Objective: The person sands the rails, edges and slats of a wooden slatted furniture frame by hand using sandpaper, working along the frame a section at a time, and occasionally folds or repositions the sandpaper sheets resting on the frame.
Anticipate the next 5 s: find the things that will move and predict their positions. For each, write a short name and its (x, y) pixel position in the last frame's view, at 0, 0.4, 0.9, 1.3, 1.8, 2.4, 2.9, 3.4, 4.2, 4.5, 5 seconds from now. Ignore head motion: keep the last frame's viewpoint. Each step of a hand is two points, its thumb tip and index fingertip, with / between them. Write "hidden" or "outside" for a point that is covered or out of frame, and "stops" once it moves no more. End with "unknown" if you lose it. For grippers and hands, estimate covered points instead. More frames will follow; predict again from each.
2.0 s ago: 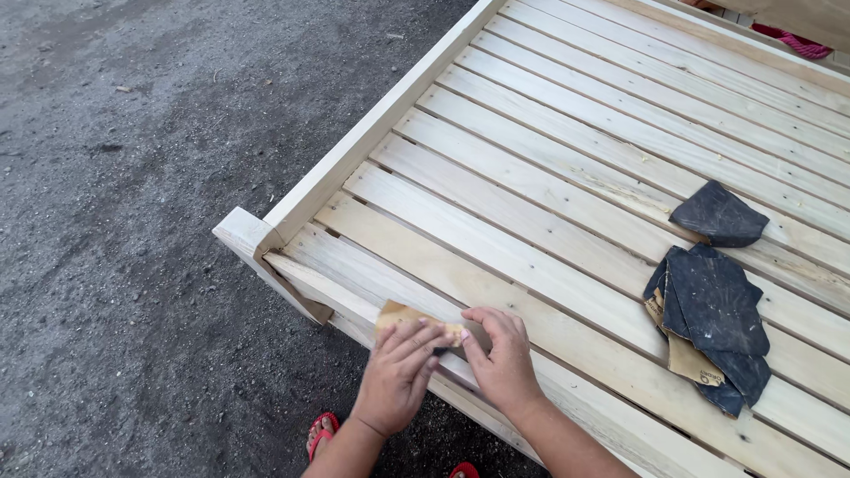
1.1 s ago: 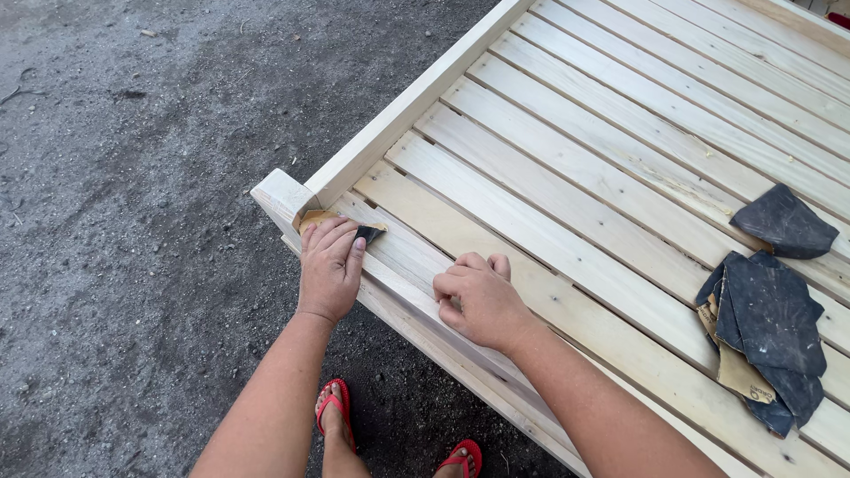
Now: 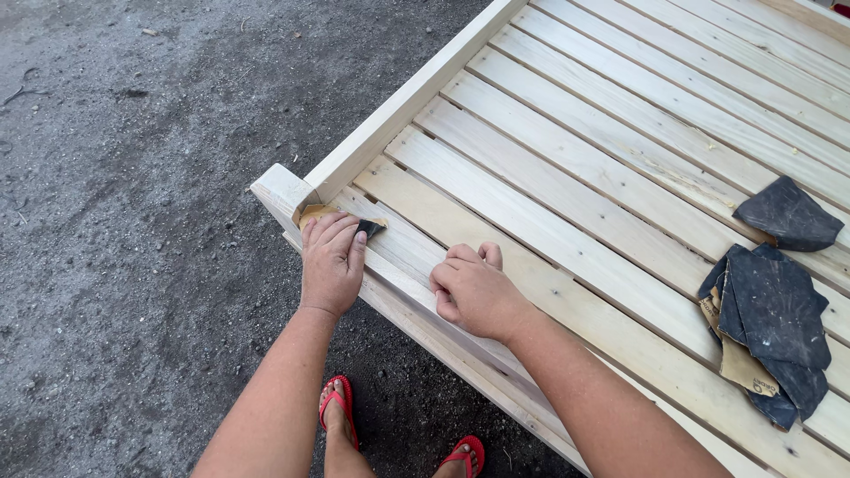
worn tan P120 sandpaper piece: (337, 223) (338, 224) (460, 310) (431, 286) (344, 226) (622, 208) (622, 217) stops
rectangular tan-backed black sandpaper piece: (746, 368) (746, 368) (746, 368) (746, 368) (746, 368) (746, 368) (746, 368) (746, 368) (784, 359) (775, 363) (648, 308)
flat tan 3M sandpaper piece: hidden hidden hidden hidden hidden hidden hidden (691, 319) (690, 279) (722, 273) (722, 273)
bunch of black sandpaper sheets: (773, 308) (773, 308) (773, 308) (773, 308) (773, 308) (773, 308) (764, 321) outside outside outside outside
left hand: (362, 233)/(364, 227) (364, 235)/(364, 228) (480, 347)/(489, 327) (456, 312)/(460, 295) (368, 231)/(367, 223) (620, 247)/(630, 212) (647, 310)/(649, 277) (688, 377)/(676, 296) (662, 280)/(651, 233) (679, 392)/(722, 318) (576, 250)/(631, 287)
right hand: (445, 297)/(444, 300) (443, 297)/(443, 299) (492, 274)/(492, 249) (503, 309)/(504, 312) (532, 324)/(541, 309) (682, 357)/(796, 350) (714, 372)/(713, 363) outside (758, 368)/(759, 367) (691, 354)/(707, 346) (720, 337)/(805, 326)

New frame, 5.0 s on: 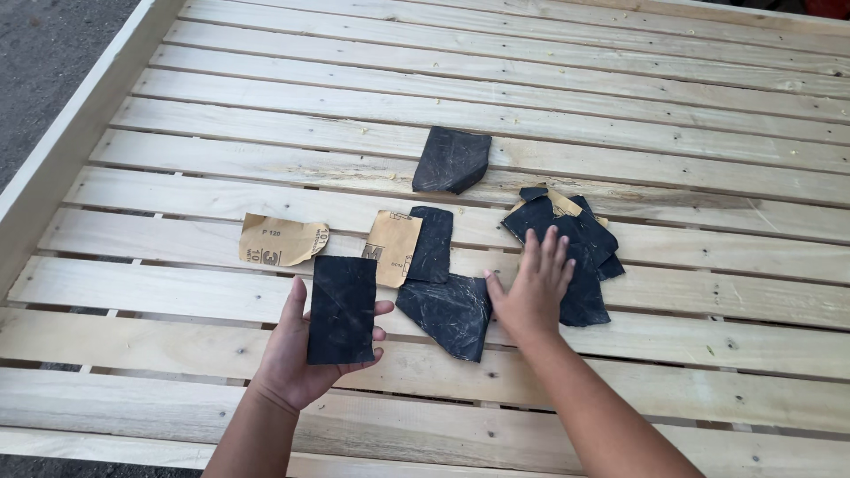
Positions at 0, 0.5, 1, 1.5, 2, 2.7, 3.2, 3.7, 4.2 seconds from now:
rectangular tan-backed black sandpaper piece: (343, 311) (319, 328) (154, 417) (193, 414) (230, 407) (89, 397) (87, 393) (108, 384) (72, 373)
left hand: (291, 280)/(367, 282) (313, 322)/(318, 305) (197, 420)/(194, 400) (249, 417)/(260, 384) (279, 413)/(291, 383) (148, 386)/(156, 366) (154, 386)/(161, 362) (158, 387)/(176, 361) (96, 368)/(106, 350)
right hand: (486, 272)/(533, 231) (498, 269)/(504, 236) (355, 344)/(346, 312) (309, 362)/(309, 335) (317, 355)/(339, 319) (313, 351)/(339, 316) (313, 352)/(338, 316) (309, 360)/(326, 326) (337, 357)/(340, 333)

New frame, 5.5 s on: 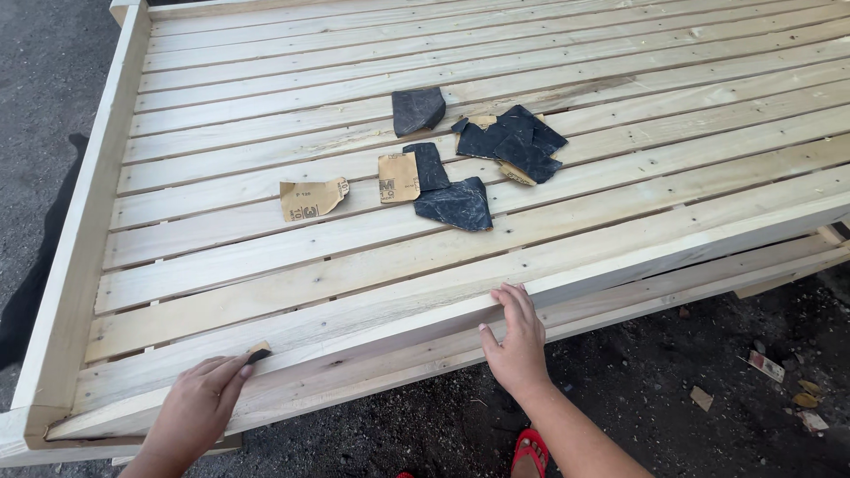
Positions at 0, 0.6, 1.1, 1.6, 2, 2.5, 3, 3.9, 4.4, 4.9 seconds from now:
rectangular tan-backed black sandpaper piece: (247, 357) (495, 290) (501, 292) (248, 365) (376, 334) (547, 289) (648, 261) (597, 268) (403, 318) (466, 310)
left hand: (251, 369)/(249, 358) (515, 295)/(508, 278) (515, 302)/(494, 291) (257, 378)/(247, 362) (387, 349)/(366, 340) (555, 304)/(531, 294) (659, 275)/(632, 265) (601, 280)/(575, 273) (406, 337)/(387, 324) (470, 327)/(477, 292)
right hand: (485, 326)/(495, 294) (603, 340)/(605, 315) (587, 355)/(593, 336) (461, 334)/(510, 308) (474, 335)/(517, 311) (566, 367)/(614, 356) (621, 386)/(660, 377) (605, 375)/(620, 363) (473, 331)/(474, 327) (482, 332)/(474, 338)

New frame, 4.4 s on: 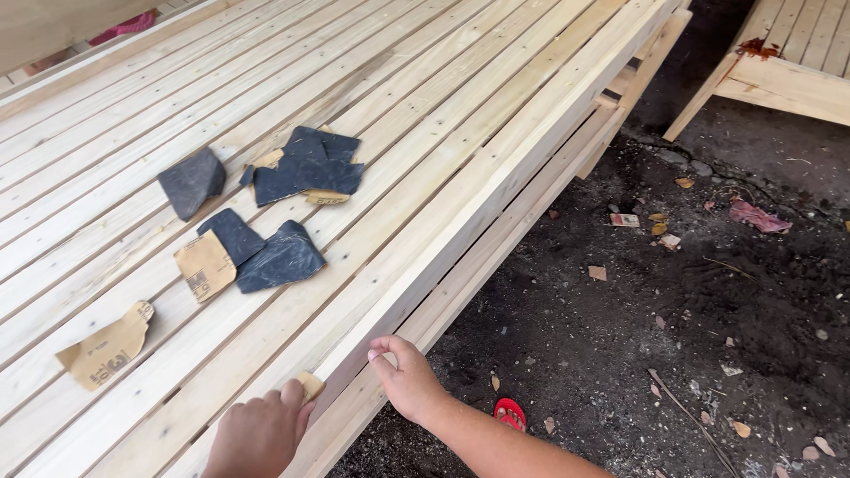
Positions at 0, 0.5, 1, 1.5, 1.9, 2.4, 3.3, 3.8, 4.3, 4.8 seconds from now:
rectangular tan-backed black sandpaper piece: (300, 388) (354, 342) (477, 209) (559, 124) (566, 114) (512, 183) (607, 65) (634, 42) (635, 38) (578, 98)
left hand: (313, 404)/(288, 404) (365, 355)/(356, 318) (485, 221)/(475, 192) (566, 132)/(554, 111) (574, 121)/(553, 120) (521, 193)/(507, 184) (617, 72)/(599, 72) (645, 45)/(626, 46) (646, 47)/(631, 46) (594, 104)/(577, 102)
right hand: (373, 356)/(375, 348) (384, 349)/(382, 356) (487, 284)/(477, 289) (593, 237)/(584, 244) (606, 216)/(595, 219) (534, 184)/(525, 197) (643, 125)/(636, 133) (664, 97)/(657, 106) (656, 85)/(649, 96) (639, 74)/(633, 88)

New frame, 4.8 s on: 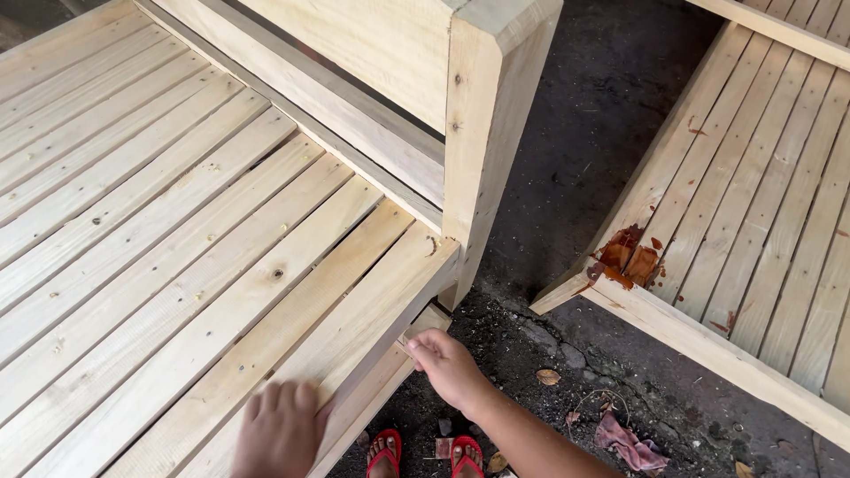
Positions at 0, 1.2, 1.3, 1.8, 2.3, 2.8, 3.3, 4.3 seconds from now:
rectangular tan-backed black sandpaper piece: (305, 393) (438, 250) (429, 260) (372, 310) (334, 348) (423, 256) (276, 429) (325, 361)
left hand: (326, 410)/(306, 396) (452, 258)/(427, 257) (433, 280)/(411, 281) (396, 325)/(374, 328) (364, 363)/(348, 350) (441, 279)/(418, 281) (297, 442)/(270, 430) (358, 366)/(335, 372)
right hand: (413, 343)/(412, 351) (462, 337)/(457, 340) (450, 335)/(445, 341) (432, 329)/(429, 337) (412, 336)/(409, 342) (454, 328)/(446, 329) (396, 340)/(394, 346) (432, 345)/(428, 348)

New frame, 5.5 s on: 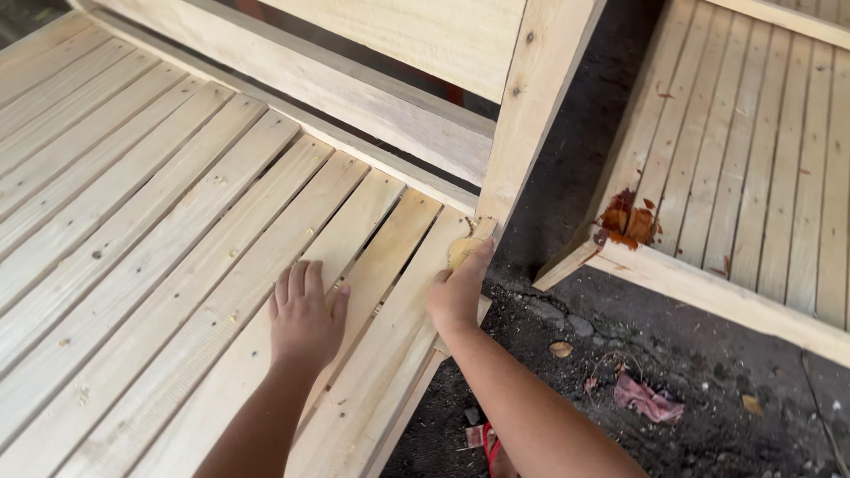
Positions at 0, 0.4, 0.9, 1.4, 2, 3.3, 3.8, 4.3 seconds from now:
rectangular tan-backed black sandpaper piece: (466, 250) (423, 359) (493, 261) (464, 303) (484, 253) (485, 248) (418, 374) (443, 349)
right hand: (447, 269)/(493, 241) (409, 378)/(460, 347) (511, 219)/(516, 243) (465, 287)/(501, 272) (495, 223)/(538, 231) (491, 233)/(554, 216) (425, 342)/(482, 323) (425, 354)/(480, 324)

